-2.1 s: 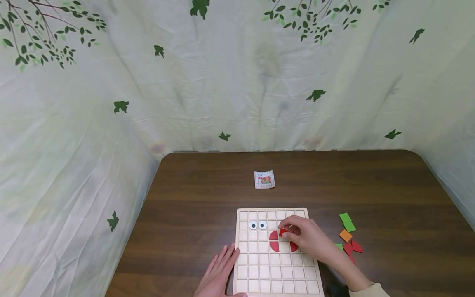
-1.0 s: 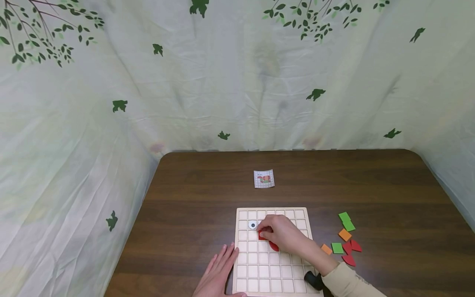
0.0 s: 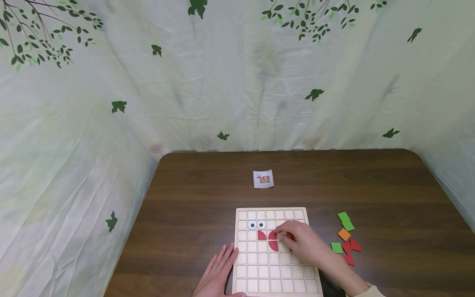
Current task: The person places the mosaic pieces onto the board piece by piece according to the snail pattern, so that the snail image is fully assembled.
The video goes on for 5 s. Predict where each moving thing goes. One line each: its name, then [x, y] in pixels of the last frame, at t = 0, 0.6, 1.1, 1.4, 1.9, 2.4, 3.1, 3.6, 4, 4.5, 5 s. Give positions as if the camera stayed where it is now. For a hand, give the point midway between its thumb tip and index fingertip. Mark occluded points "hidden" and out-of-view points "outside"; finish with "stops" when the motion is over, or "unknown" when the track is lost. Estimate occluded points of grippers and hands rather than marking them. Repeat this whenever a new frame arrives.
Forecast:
red quarter-circle tile: [355, 246] [355, 246] [355, 246] [356, 247] [355, 245] [348, 243] [306, 237] [288, 233] [275, 229] [259, 232] [252, 235]
right hand: [270, 237] [314, 242] [342, 243] [344, 246] [342, 247] [336, 244] [299, 238] [281, 235] [268, 229] [251, 231] [245, 233]

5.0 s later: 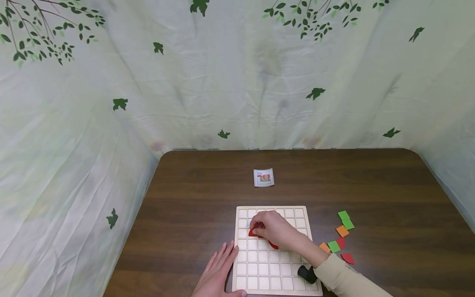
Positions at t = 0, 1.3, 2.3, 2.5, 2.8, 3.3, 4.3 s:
orange square tile: [324, 247] hidden [323, 248] [322, 247] [322, 246] [322, 243] [314, 238]
right hand: [245, 231] [276, 233] [312, 247] [312, 248] [313, 247] [311, 244] [303, 240]

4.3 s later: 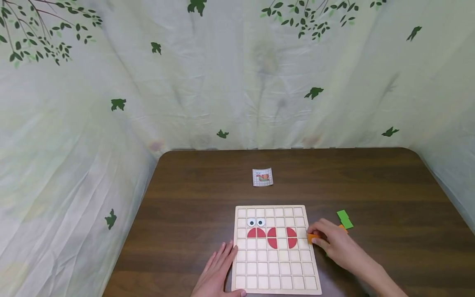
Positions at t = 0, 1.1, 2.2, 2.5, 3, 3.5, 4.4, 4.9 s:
orange square tile: [312, 238] [281, 229] stops
orange square tile: [343, 229] [343, 229] [343, 229] [342, 229] [341, 230] [335, 229] [290, 233] [282, 240]
right hand: [302, 239] [271, 229] [293, 233] [317, 228] [331, 229] [324, 230] [282, 233] [273, 242]

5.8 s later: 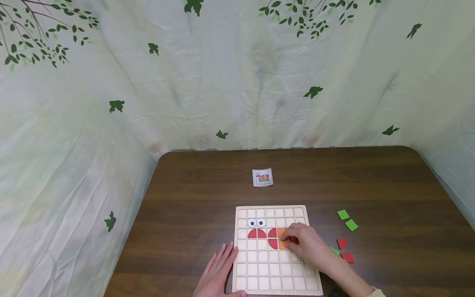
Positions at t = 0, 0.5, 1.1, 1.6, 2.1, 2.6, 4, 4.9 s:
green square tile: [343, 214] [343, 214] [343, 214] [340, 215] [335, 220] [314, 234] [285, 255] [285, 256]
right hand: [276, 243] [302, 231] [331, 220] [330, 217] [323, 223] [304, 235] [275, 255] [298, 246]

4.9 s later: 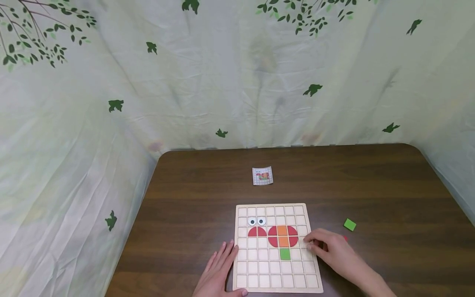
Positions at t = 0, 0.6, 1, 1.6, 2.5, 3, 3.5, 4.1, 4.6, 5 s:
green square tile: [350, 224] [350, 224] [348, 224] [330, 227] [276, 250] [273, 254] stops
right hand: [298, 245] [333, 224] [334, 225] [319, 228] [267, 248] [264, 254] [266, 251] [306, 236] [322, 250] [320, 252]

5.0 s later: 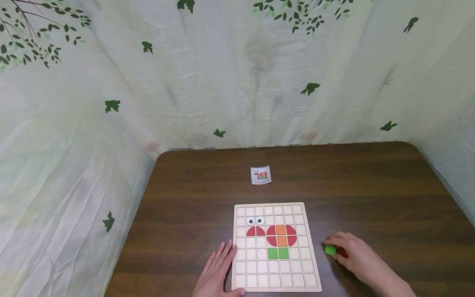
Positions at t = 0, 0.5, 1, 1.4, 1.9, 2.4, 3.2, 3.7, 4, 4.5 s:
green square tile: [331, 250] [327, 249] [316, 239] [297, 241] [275, 242] [261, 243] stops
right hand: [319, 251] [317, 251] [306, 241] [287, 243] [265, 243] [255, 242] [255, 239] [274, 241] [294, 240] [318, 241]

